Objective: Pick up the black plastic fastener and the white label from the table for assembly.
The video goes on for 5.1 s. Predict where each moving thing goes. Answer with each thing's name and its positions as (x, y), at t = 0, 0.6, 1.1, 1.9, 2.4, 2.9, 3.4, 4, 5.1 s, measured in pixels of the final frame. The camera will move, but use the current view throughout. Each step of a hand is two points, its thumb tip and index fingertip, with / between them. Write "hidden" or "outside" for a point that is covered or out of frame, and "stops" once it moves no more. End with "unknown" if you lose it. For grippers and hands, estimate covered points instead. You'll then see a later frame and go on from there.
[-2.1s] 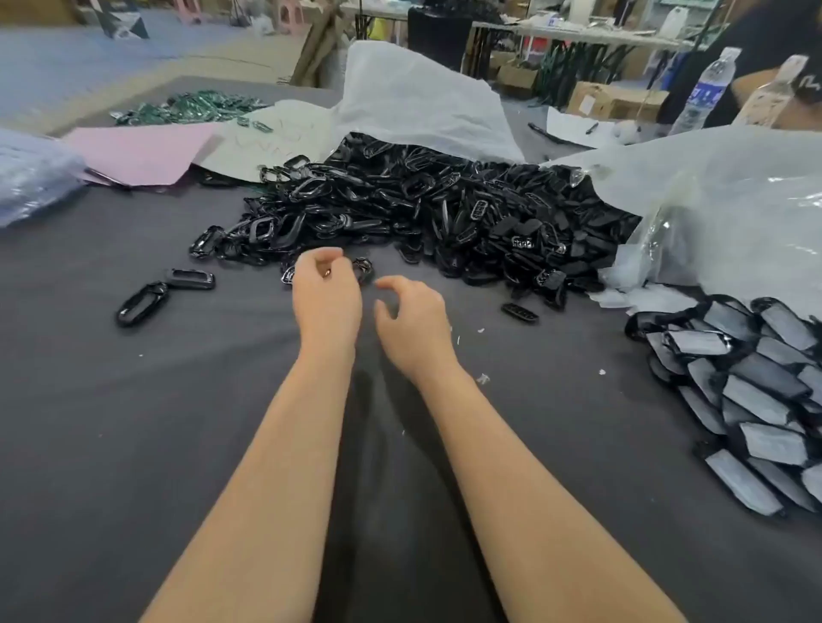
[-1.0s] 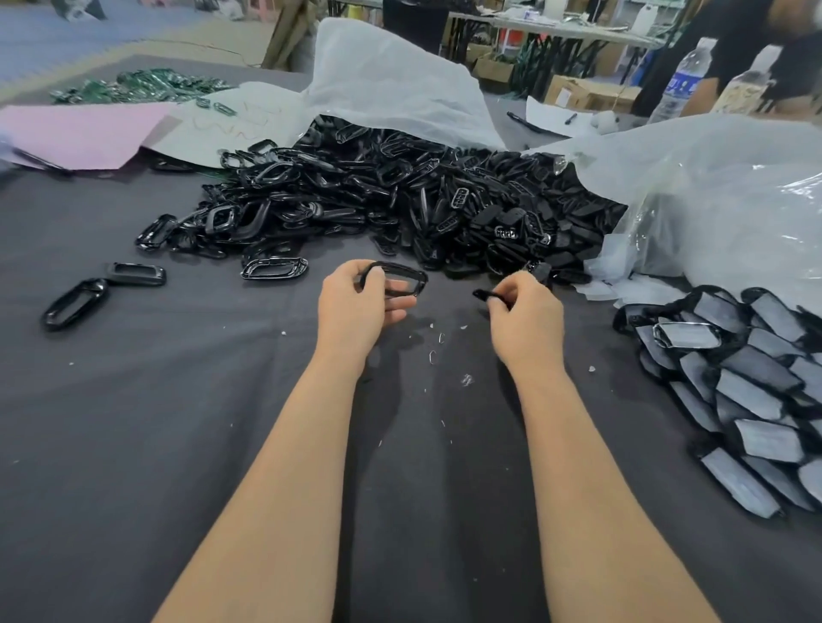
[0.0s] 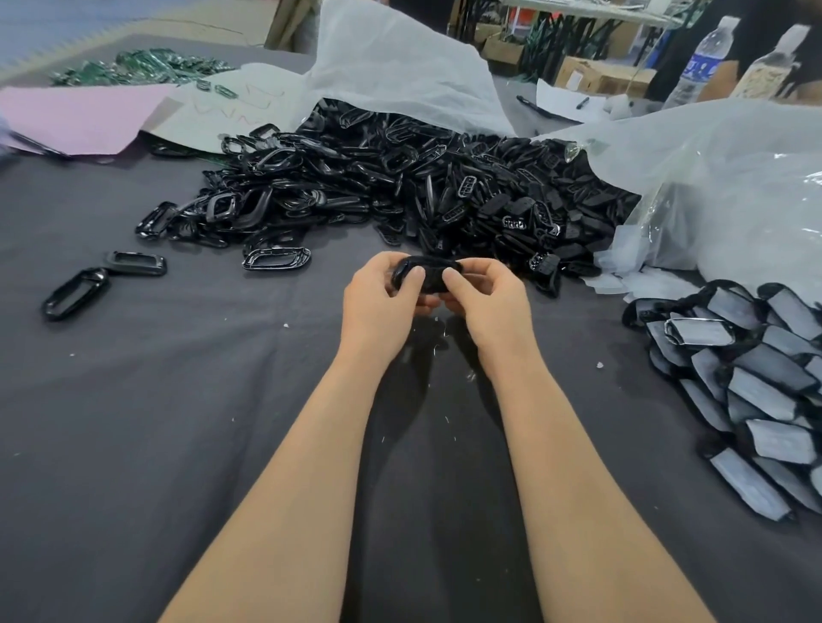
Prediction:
black oval plastic fastener frame: (425, 272) (429, 274) (433, 278) (470, 270) (433, 272) (437, 272) (448, 271) (457, 274) (454, 277)
flat black plastic insert: (430, 274) (435, 275) (439, 279) (478, 270) (441, 273) (443, 273) hidden hidden hidden
translucent white label: hidden hidden hidden (547, 261) (493, 264) (499, 245) (458, 269) (464, 272) (459, 276)
left hand: (416, 267)/(422, 261) (419, 270)/(427, 263) (420, 272)/(431, 270) (457, 266)/(464, 260) (420, 267)/(430, 263) (421, 269)/(433, 261) (438, 258)/(450, 259) (448, 273)/(449, 261) (448, 276)/(443, 264)
right hand: (445, 271)/(451, 267) (446, 271)/(456, 268) (451, 273)/(459, 271) (564, 248)/(559, 247) (504, 265)/(507, 259) (515, 252)/(527, 238) (476, 265)/(470, 261) (475, 271)/(479, 267) (466, 273)/(473, 268)

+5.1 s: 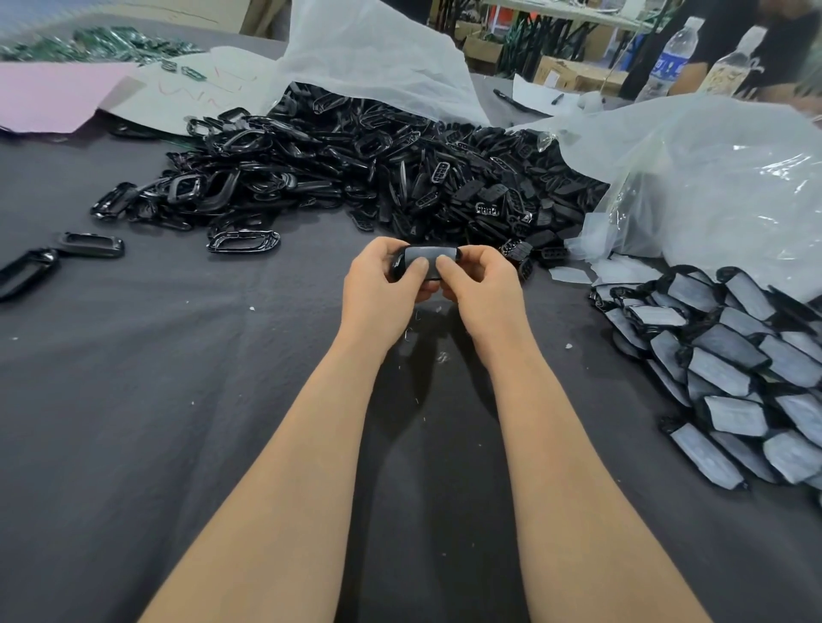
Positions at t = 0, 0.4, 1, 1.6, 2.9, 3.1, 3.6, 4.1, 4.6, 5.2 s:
flat black plastic insert: hidden hidden hidden (423, 247) (436, 256) (438, 255) (436, 256) (435, 253) (433, 261) (433, 262)
translucent white label: (430, 261) (430, 260) (430, 252) (502, 255) (441, 276) (443, 277) (442, 279) (442, 280) (441, 282) (441, 268)
left hand: (419, 261)/(414, 249) (424, 258)/(416, 251) (422, 256)/(418, 249) (399, 246)/(409, 237) (410, 253)/(433, 238) (412, 253)/(435, 238) (415, 249)/(430, 237) (418, 250)/(422, 236) (416, 255)/(421, 254) (425, 256)/(422, 252)
right hand: (438, 258)/(444, 253) (444, 253)/(446, 250) (452, 248)/(455, 244) (525, 260)/(521, 243) (454, 249)/(448, 258) (455, 249)/(449, 260) (454, 245)/(447, 262) (448, 244)/(446, 261) (445, 247)/(447, 270) (442, 253)/(440, 275)

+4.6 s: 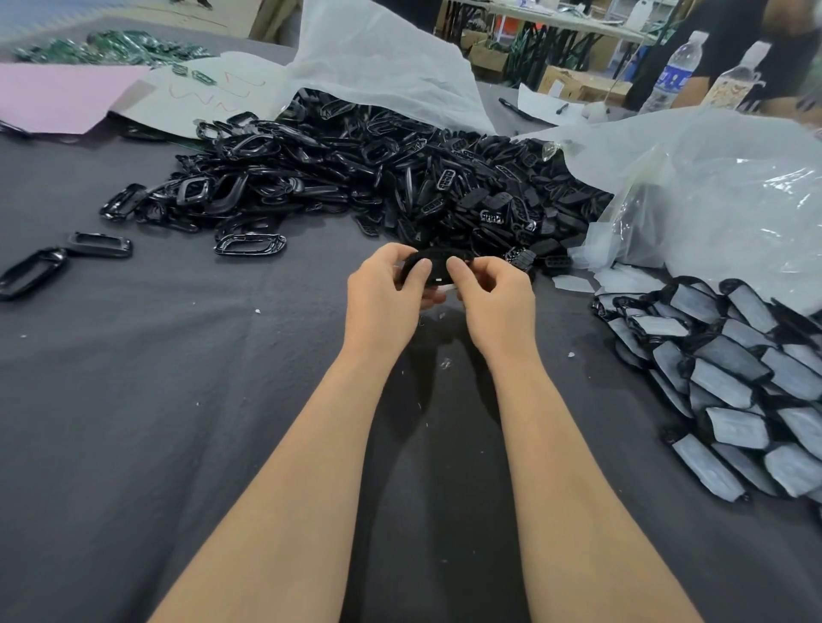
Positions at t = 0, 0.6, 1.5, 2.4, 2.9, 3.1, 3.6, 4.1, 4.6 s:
black oval plastic fastener frame: (435, 267) (436, 270) (414, 259) (434, 257) (437, 268) (427, 261) (428, 256) (444, 256) (425, 260)
translucent white label: (446, 288) (446, 274) (447, 253) hidden hidden (490, 253) (502, 245) (452, 279) (452, 292)
left hand: (421, 260)/(426, 260) (430, 262)/(428, 258) (408, 256)/(417, 247) (417, 257)/(424, 247) (422, 264)/(428, 256) (410, 262)/(416, 255) (405, 259)/(412, 244) (406, 254)/(424, 240) (409, 252)/(408, 247)
right hand: (450, 254)/(452, 277) (447, 259)/(445, 281) (468, 244)/(467, 238) (456, 256)/(451, 258) (463, 260)/(456, 268) (509, 247)/(493, 242) (516, 252)/(513, 231) (462, 254)/(454, 265) (435, 270)/(437, 234)

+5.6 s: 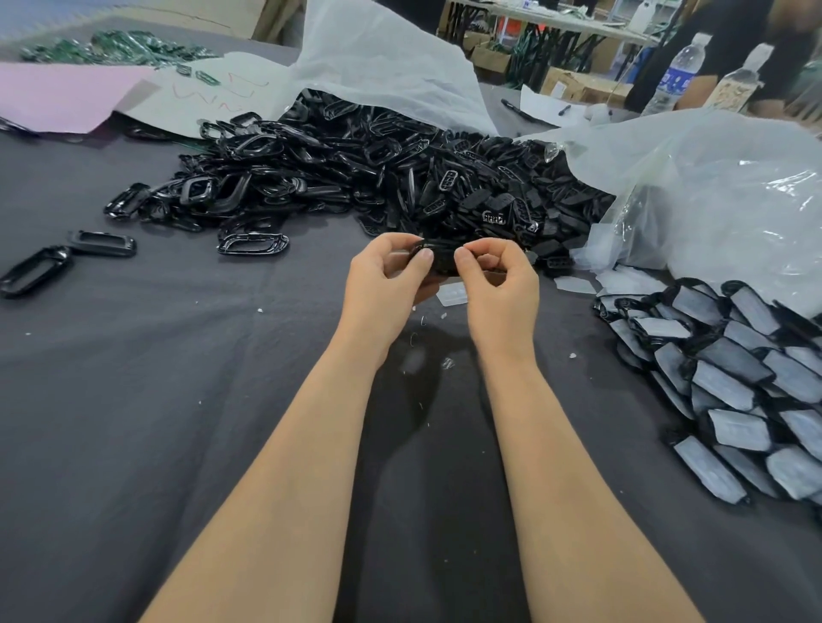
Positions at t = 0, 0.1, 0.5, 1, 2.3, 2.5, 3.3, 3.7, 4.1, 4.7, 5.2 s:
black oval plastic fastener frame: (441, 256) (444, 255) (427, 260) (408, 254) (441, 258) (442, 260) (432, 263) stops
flat black plastic insert: (442, 257) (443, 256) (432, 261) (414, 254) hidden hidden hidden hidden hidden hidden hidden
translucent white label: (453, 294) (453, 294) (453, 294) (465, 269) (444, 258) (445, 262) (435, 261) (434, 266) (433, 265) (431, 267) (438, 261)
left hand: (427, 252)/(428, 242) (427, 252)/(428, 241) (406, 258)/(411, 247) (388, 253)/(389, 240) (416, 252)/(428, 235) (423, 243)/(431, 239) (426, 266)/(424, 247) (428, 267)/(425, 250) (425, 266)/(421, 248) (429, 266)/(430, 259) (434, 261)/(437, 253)
right hand: (459, 250)/(467, 247) (459, 249)/(480, 244) (469, 253)/(468, 258) (481, 274)/(480, 258) (455, 260)/(458, 251) (458, 261)/(462, 254) (437, 271)/(451, 257) (448, 269)/(455, 262) (450, 265)/(451, 259) (452, 258)/(466, 252) (459, 251)/(464, 252)

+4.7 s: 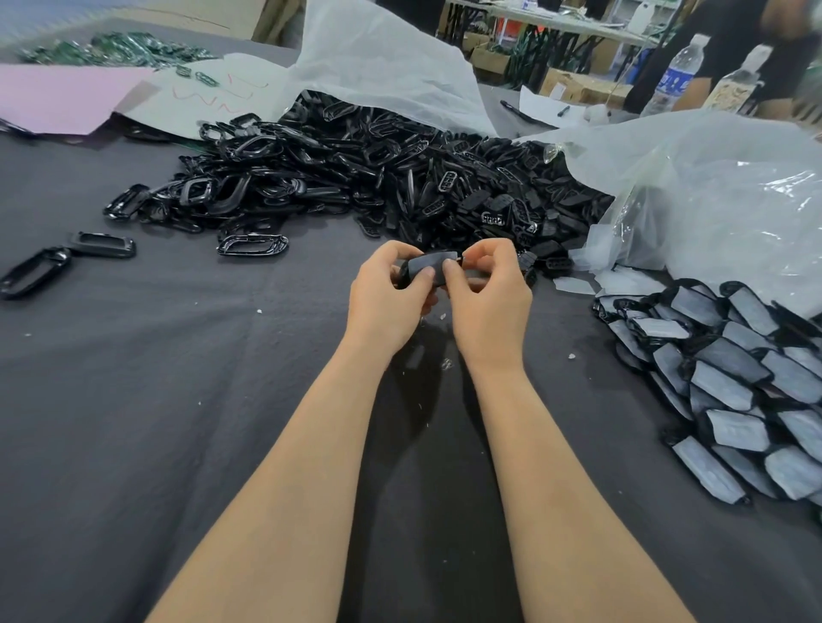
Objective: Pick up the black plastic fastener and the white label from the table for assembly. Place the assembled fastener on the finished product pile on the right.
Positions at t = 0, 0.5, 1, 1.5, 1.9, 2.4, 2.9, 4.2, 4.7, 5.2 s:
left hand: (429, 266)/(429, 259) (434, 261)/(436, 254) (436, 269)/(436, 259) (431, 267)/(429, 271) (419, 270)/(426, 271) (421, 273)/(426, 262) (418, 275)/(427, 256) (688, 323)/(666, 287) (344, 205)/(326, 187) (249, 220)/(235, 209)
right hand: (451, 259)/(465, 253) (458, 252)/(463, 253) (454, 264)/(456, 255) (446, 265)/(447, 262) (442, 267)/(443, 260) (444, 276)/(456, 261) (442, 280)/(439, 264) (751, 352)/(764, 336) (376, 244)/(379, 223) (300, 240)/(302, 241)

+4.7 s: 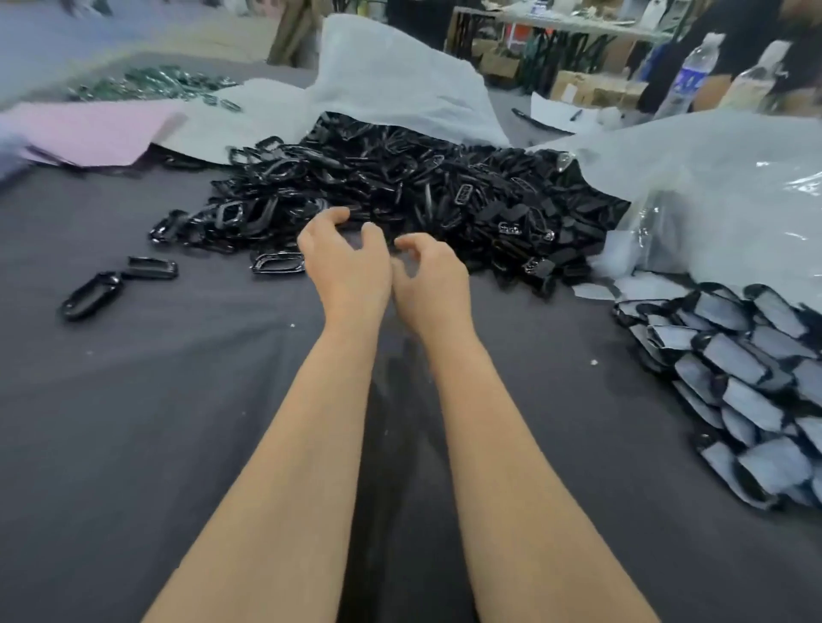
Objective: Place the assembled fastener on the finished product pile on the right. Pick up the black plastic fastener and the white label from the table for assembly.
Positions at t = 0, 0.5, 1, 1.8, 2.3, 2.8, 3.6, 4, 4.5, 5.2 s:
black oval plastic fastener frame: (280, 263) (289, 250) (447, 281) (398, 266) (399, 272) (401, 270) (456, 260) (466, 265) (460, 266) (457, 274)
flat black plastic insert: hidden hidden hidden (498, 276) (462, 260) (468, 277) (464, 266) (467, 266) (458, 265) (457, 274)
left hand: (365, 222)/(347, 206) (276, 239)/(262, 229) (424, 276)/(429, 261) (389, 257)/(397, 266) (378, 256)/(389, 246) (376, 240)/(378, 243) (435, 268)/(439, 257) (447, 267)/(449, 256) (436, 267)/(435, 255) (439, 274)/(440, 266)
right hand: (395, 258)/(397, 237) (322, 256)/(324, 256) (467, 282)/(454, 248) (499, 274)/(506, 263) (466, 272)/(471, 266) (460, 280)/(471, 288) (479, 253)/(485, 252) (475, 252)/(488, 256) (466, 261)/(483, 257) (464, 271)/(465, 272)

